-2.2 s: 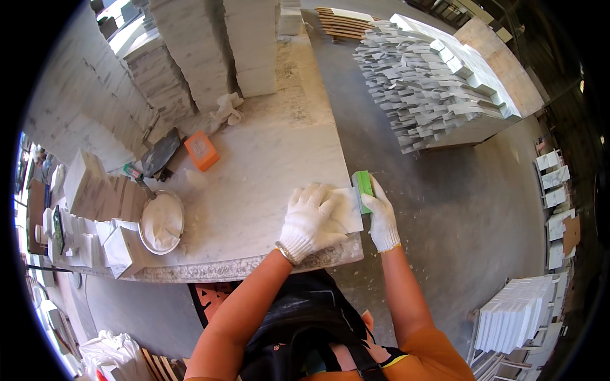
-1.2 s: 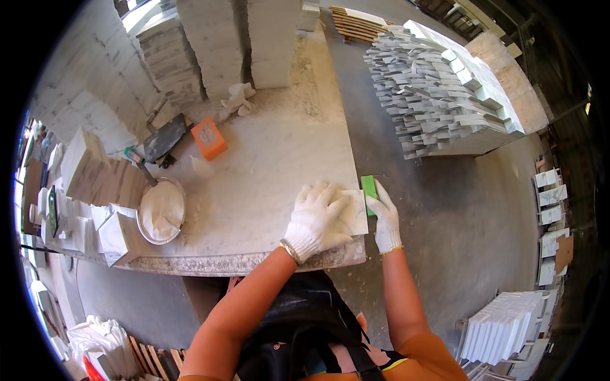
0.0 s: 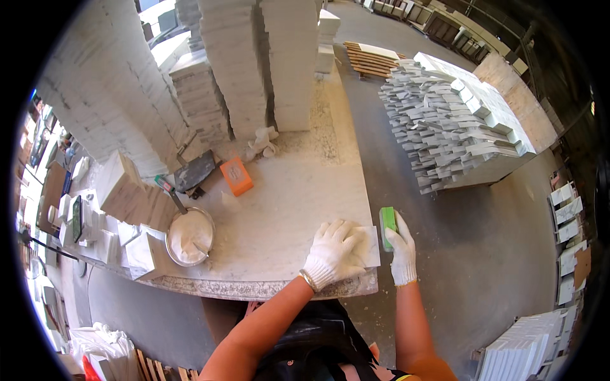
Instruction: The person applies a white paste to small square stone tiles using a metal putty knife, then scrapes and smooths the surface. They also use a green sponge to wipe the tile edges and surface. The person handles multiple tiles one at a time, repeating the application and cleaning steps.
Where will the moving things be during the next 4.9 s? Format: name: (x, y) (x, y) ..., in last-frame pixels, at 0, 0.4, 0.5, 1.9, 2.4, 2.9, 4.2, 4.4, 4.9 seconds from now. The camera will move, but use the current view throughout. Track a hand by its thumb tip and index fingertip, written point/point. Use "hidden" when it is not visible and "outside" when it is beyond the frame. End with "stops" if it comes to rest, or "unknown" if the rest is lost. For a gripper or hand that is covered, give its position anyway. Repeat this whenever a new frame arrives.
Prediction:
green sponge block: (388, 228) (382, 224) (381, 223) (381, 223) (378, 232) (396, 248) (386, 252) (385, 246) (390, 257)
left hand: (359, 265)/(361, 234) (358, 266)/(362, 232) (358, 266)/(362, 234) (356, 268)/(362, 234) (358, 268)/(362, 234) (351, 256)/(355, 239) (357, 271)/(372, 242) stops
right hand: (386, 232)/(389, 213) (381, 230)/(386, 210) (379, 232)/(385, 212) (380, 231)/(386, 211) (377, 236)/(380, 220) (398, 250)/(398, 236) (386, 261)/(391, 237) (386, 255)/(389, 234) (393, 264)/(392, 242)

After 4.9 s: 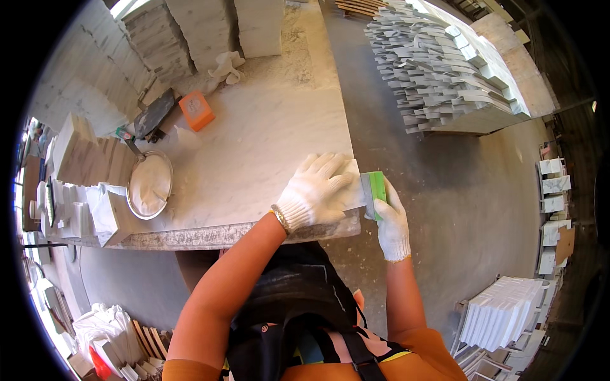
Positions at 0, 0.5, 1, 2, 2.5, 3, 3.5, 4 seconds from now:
green sponge block: (375, 193) (368, 184) (368, 185) (363, 187) (367, 184) (304, 165) (271, 169) (271, 169)
square white marble tile: (345, 186) (345, 185) (347, 186) (342, 187) (345, 187) (276, 197) (234, 214) (224, 222)
left hand: (337, 210)/(352, 179) (335, 207)/(350, 176) (335, 207)/(352, 176) (337, 210)/(352, 167) (340, 212)/(347, 164) (282, 228)/(265, 178) (245, 243)/(207, 209) (240, 250)/(191, 213)
right hand: (377, 202)/(376, 178) (367, 193)/(372, 169) (371, 190)/(370, 171) (359, 202)/(372, 173) (368, 194)/(370, 172) (309, 170)/(314, 145) (263, 231)/(259, 219) (239, 253)/(238, 209)

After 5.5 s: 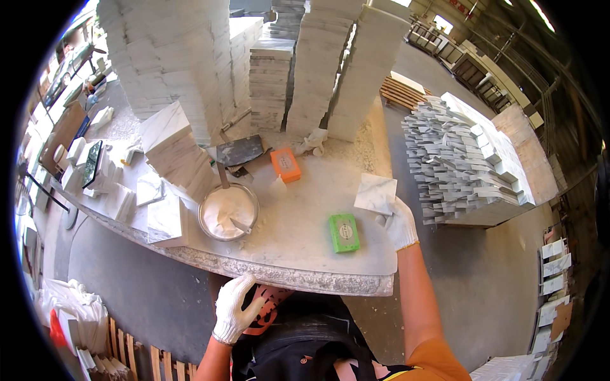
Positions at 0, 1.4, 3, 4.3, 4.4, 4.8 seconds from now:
square white marble tile: (376, 193) (333, 192) (337, 186) (301, 150) stops
crumpled white rag: (313, 143) (309, 146) (254, 144) stops
left hand: (261, 301)/(251, 279) (286, 265)/(290, 255) stops
right hand: (389, 196)/(381, 193) (311, 151)/(310, 146) (327, 178)/(324, 154) (302, 169)/(301, 152) stops

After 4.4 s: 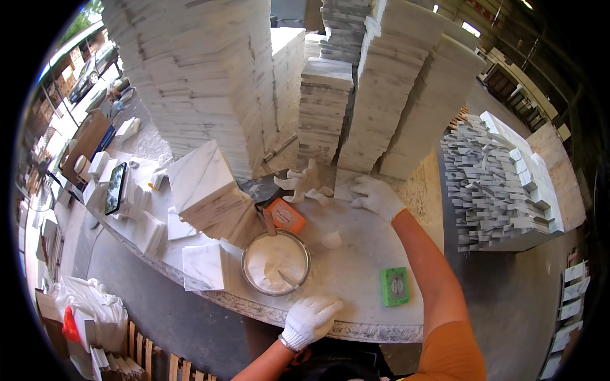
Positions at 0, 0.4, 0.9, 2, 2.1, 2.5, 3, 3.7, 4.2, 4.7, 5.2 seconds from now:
square white marble tile: (203, 268) (203, 268) (203, 268) (203, 268) (203, 268) (203, 268) (203, 268) (203, 268) (206, 264) (207, 262) (255, 314)
left hand: (330, 316)/(340, 304) (331, 314)/(339, 306) (332, 313)/(338, 305) (333, 311)/(339, 303) (334, 310)/(340, 302) (335, 312)/(341, 303) (334, 313)/(342, 304) (336, 316)/(340, 307) (238, 277)/(195, 255) (229, 273)/(186, 244) (279, 333)/(223, 302)
right hand: (353, 206)/(351, 189) (352, 202)/(353, 192) (355, 202)/(352, 196) (367, 202)/(369, 192) (374, 199)/(375, 189) (359, 179)/(356, 172) (352, 184)/(352, 176) (290, 254)/(279, 231) (339, 294)/(340, 276) (346, 308)/(348, 292) (313, 331)/(308, 305)

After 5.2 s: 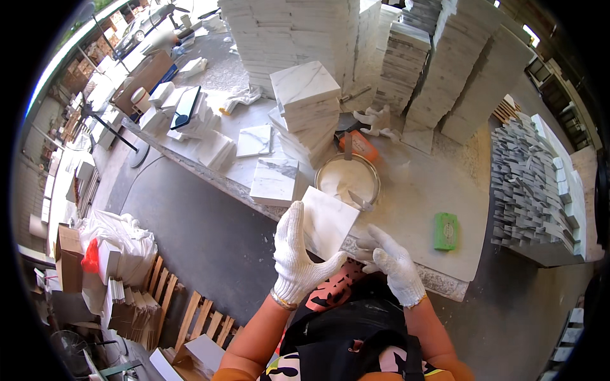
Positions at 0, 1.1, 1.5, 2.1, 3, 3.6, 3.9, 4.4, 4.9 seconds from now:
square white marble tile: (326, 222) (374, 273) (378, 271) (380, 271) (382, 267) (384, 274) (376, 252) stops
left hand: (339, 251)/(297, 205) (368, 284)/(368, 270) (365, 279)/(367, 266) (348, 249)/(369, 254) (355, 260)/(369, 255) (365, 273)/(373, 264) (358, 258)/(364, 250) stops
right hand: (375, 251)/(369, 231) (378, 247)/(386, 227) (417, 255)/(407, 251) (405, 264)/(393, 261) (407, 258)/(395, 256) (408, 252)/(394, 248) (416, 254)/(395, 241) (388, 274)/(376, 261) (387, 283)/(386, 260)

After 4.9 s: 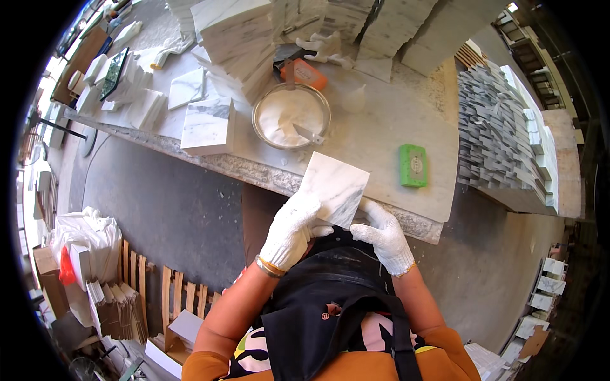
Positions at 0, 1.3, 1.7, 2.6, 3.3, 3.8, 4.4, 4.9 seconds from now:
square white marble tile: (333, 190) (289, 186) (288, 182) (269, 167) (268, 163) (270, 163) (271, 163) hidden
left hand: (314, 205)/(320, 187) (273, 194)/(283, 168) (274, 196)/(273, 176) (261, 171)/(260, 160) (259, 164)/(260, 157) stops
right hand: (351, 229)/(347, 201) (334, 191)/(338, 162) (304, 189)/(305, 171) (320, 143)/(321, 131) (335, 128)/(330, 122) (340, 128)/(333, 123) (335, 132)/(328, 123) (336, 133)/(330, 123)

